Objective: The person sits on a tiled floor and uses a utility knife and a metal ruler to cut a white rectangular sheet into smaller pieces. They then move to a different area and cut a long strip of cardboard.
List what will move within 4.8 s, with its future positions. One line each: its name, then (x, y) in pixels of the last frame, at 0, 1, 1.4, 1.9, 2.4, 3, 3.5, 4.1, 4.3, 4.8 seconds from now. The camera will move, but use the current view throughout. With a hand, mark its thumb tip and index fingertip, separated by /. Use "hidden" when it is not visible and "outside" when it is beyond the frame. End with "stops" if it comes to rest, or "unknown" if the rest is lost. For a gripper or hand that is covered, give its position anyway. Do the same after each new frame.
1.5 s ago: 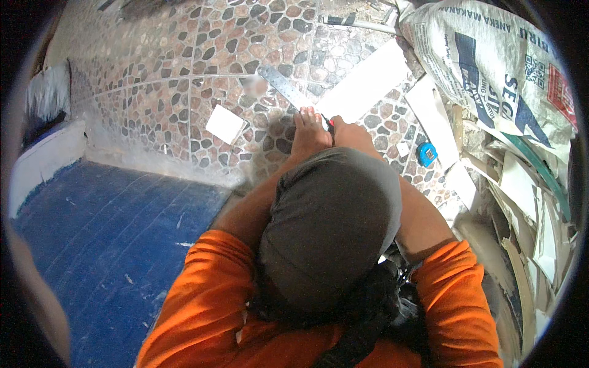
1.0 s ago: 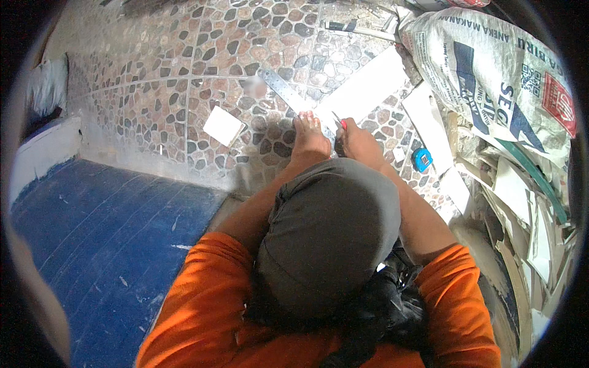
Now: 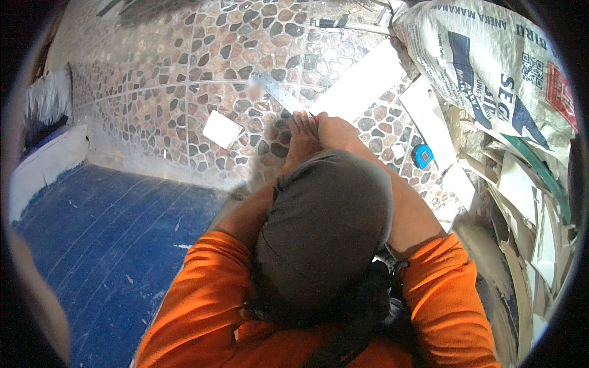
red utility knife: (316, 119) (337, 135) (324, 121) (321, 120) (320, 126) stops
right hand: (319, 125)/(325, 125) (336, 144)/(343, 139) (324, 129)/(331, 125) (320, 130)/(327, 126) (322, 135)/(329, 130) (322, 142)/(332, 132) (325, 138)/(332, 130) (327, 139)/(335, 132) (324, 137)/(332, 132) (324, 142)/(331, 133)

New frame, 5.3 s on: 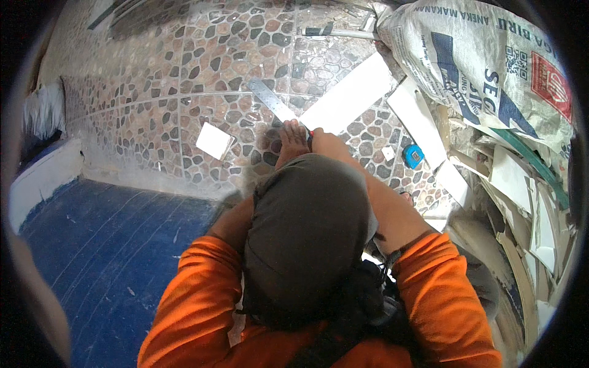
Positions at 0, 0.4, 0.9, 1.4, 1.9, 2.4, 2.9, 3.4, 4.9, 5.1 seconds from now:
red utility knife: (311, 133) (315, 127) (314, 126) (318, 134) (341, 103) (318, 107) (353, 133) (334, 140) (335, 138) (343, 128)
metal square ruler with red handle: (283, 111) (286, 111) (288, 109) (282, 109) (286, 120) (269, 92) (280, 90) (304, 85) (303, 89) (303, 83)
white drywall sheet with brown backing: (348, 96) (348, 96) (348, 96) (348, 96) (347, 106) (335, 111) (328, 128) (336, 130) stops
left hand: (309, 147)/(298, 126) (318, 148)/(303, 127) (316, 148)/(304, 127) (307, 145)/(299, 125) (301, 148)/(279, 125) (276, 108)/(265, 102) (286, 100)/(284, 100) (312, 97)/(294, 96) (314, 104)/(299, 71) (316, 110)/(307, 80)
right hand: (314, 146)/(321, 138) (313, 135)/(322, 133) (312, 136)/(319, 135) (323, 139)/(329, 137) (360, 112)/(345, 90) (325, 117)/(329, 96) (341, 139)/(359, 129) (325, 146)/(342, 128) (336, 141)/(340, 131) (339, 132)/(343, 123)

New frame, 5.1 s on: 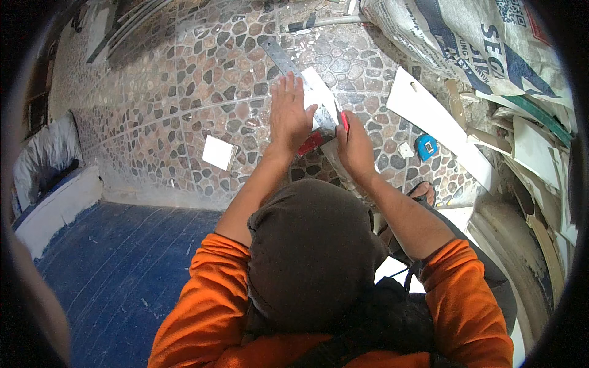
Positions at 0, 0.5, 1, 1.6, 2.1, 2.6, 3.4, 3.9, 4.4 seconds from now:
red utility knife: (345, 121) (315, 86) (312, 83) (312, 81) (314, 83) (320, 95) (320, 89) stops
right hand: (341, 126)/(345, 116) (320, 99)/(325, 94) (312, 90)/(320, 91) (308, 88)/(317, 90) (310, 90)/(320, 90) (325, 107)/(330, 99) (324, 100)/(329, 95) (319, 97)/(326, 93) (320, 104)/(326, 97)

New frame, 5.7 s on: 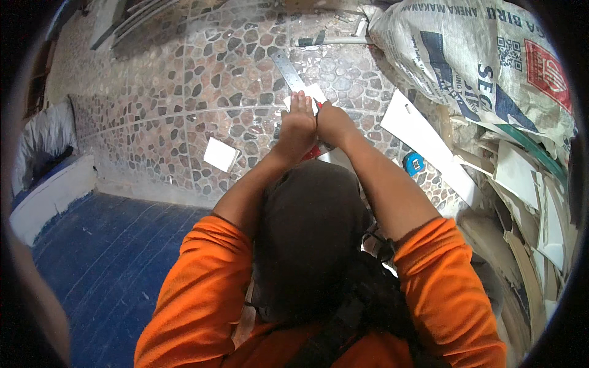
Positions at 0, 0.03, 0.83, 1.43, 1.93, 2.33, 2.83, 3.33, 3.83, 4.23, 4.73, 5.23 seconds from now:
red utility knife: (319, 106) (320, 104) (326, 101) (353, 148) (318, 140) (358, 121) (370, 137) (371, 120) (369, 86) (392, 61) (344, 90) (362, 102)
metal square ruler with red handle: (300, 91) (300, 89) (296, 89) (308, 94) (281, 89) stops
white drywall sheet with brown backing: (328, 148) (328, 148) (328, 142) (324, 144) (305, 132) (310, 127) (313, 149) (319, 145) (320, 133) (350, 87) (306, 82) (313, 109)
left hand: (309, 119)/(306, 97) (310, 119)/(307, 96) (310, 118)/(300, 93) (325, 119)/(294, 99) (293, 114)/(286, 109) (311, 111)/(310, 98) (334, 148)/(348, 127) (334, 118)/(322, 89) (317, 102)/(320, 87) (304, 44)/(284, 18) (255, 93)/(258, 83) (260, 88)/(261, 79)
right hand: (320, 118)/(327, 113) (321, 118)/(328, 113) (325, 122)/(330, 116) (337, 149)/(342, 151) (307, 149)/(305, 151) (351, 123)/(354, 118) (371, 112)/(363, 120) (355, 121)/(359, 117) (345, 98)/(342, 92) (348, 78)/(359, 69) (335, 101)/(340, 85) (351, 122)/(359, 112)

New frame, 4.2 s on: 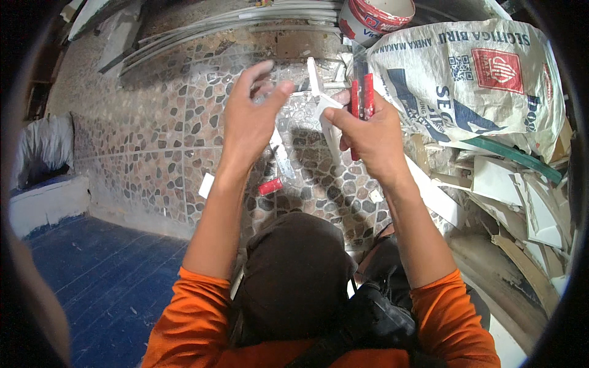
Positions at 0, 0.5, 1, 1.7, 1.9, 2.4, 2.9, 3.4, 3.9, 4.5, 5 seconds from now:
red utility knife: (361, 97) (327, 131) (343, 143) (298, 139) (297, 140) (304, 151) (329, 170) (331, 156) (324, 156) (368, 153) (333, 152)
white drywall sheet with brown backing: (327, 115) (295, 122) (301, 147) (327, 169) (326, 169) (322, 176) (334, 190) (330, 189) (330, 192) (364, 199) (365, 193)
left hand: (293, 87)/(279, 66) (250, 133)/(252, 126) (254, 129)/(255, 122) (286, 137)/(286, 138) (286, 138)/(286, 139) (286, 140)/(285, 141) (319, 146)/(315, 141) (321, 148)/(315, 139) (317, 150)/(313, 140) (312, 141)/(314, 135) (304, 147)/(309, 134)
right hand: (327, 113)/(336, 106) (319, 141)/(323, 127) (334, 161)/(341, 152) (300, 146)/(306, 143) (299, 146)/(305, 143) (310, 160)/(313, 156) (321, 171)/(326, 176) (345, 162)/(341, 154) (339, 159)/(333, 153) (358, 159)/(360, 159) (323, 159)/(325, 150)

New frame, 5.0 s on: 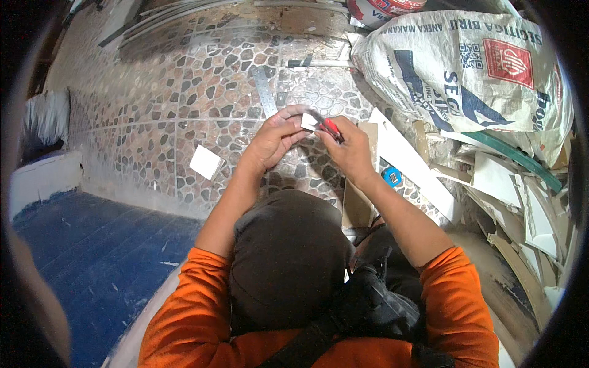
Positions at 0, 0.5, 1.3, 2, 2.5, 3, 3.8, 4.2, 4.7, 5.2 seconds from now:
red utility knife: (331, 128) (339, 136) (398, 168) (381, 166) (435, 169) (515, 196) (378, 150) (397, 143) (494, 207) (432, 186)
metal square ruler with red handle: (269, 105) (269, 105) (269, 105) (271, 112) (263, 118) (266, 118) (267, 133) (244, 136) (258, 127) (262, 123)
white drywall sheet with brown backing: (360, 179) (360, 179) (360, 179) (360, 179) (412, 168) (539, 199) (539, 199) (539, 199) (539, 199) hidden
small white drywall square: (310, 121) (248, 135) (205, 163) (218, 166) stops
wide white drywall strip with hole: (401, 148) (401, 148) (401, 148) (401, 148) (401, 148) (401, 148) (401, 150) (407, 158) (497, 185) hidden
narrow white drywall offcut: (439, 198) (439, 198) (439, 198) (439, 198) (439, 198) (439, 198) (439, 198) (439, 198) (439, 198) (427, 189)
left hand: (301, 121)/(307, 108) (252, 131)/(254, 123) (205, 162)/(197, 155) (277, 155)/(267, 139) (268, 168)/(257, 142) (273, 168)/(259, 143) (270, 179)/(264, 163) (282, 169)/(273, 153) (284, 166)/(276, 151) (285, 177)/(274, 162)
right hand: (320, 135)/(323, 125) (327, 140)/(330, 138) (396, 174)/(395, 167) (376, 178)/(386, 163) (418, 172)/(420, 175) (507, 192)/(512, 187) (376, 160)/(387, 137) (392, 155)/(397, 145) (503, 194)/(501, 195) (429, 190)/(428, 179)

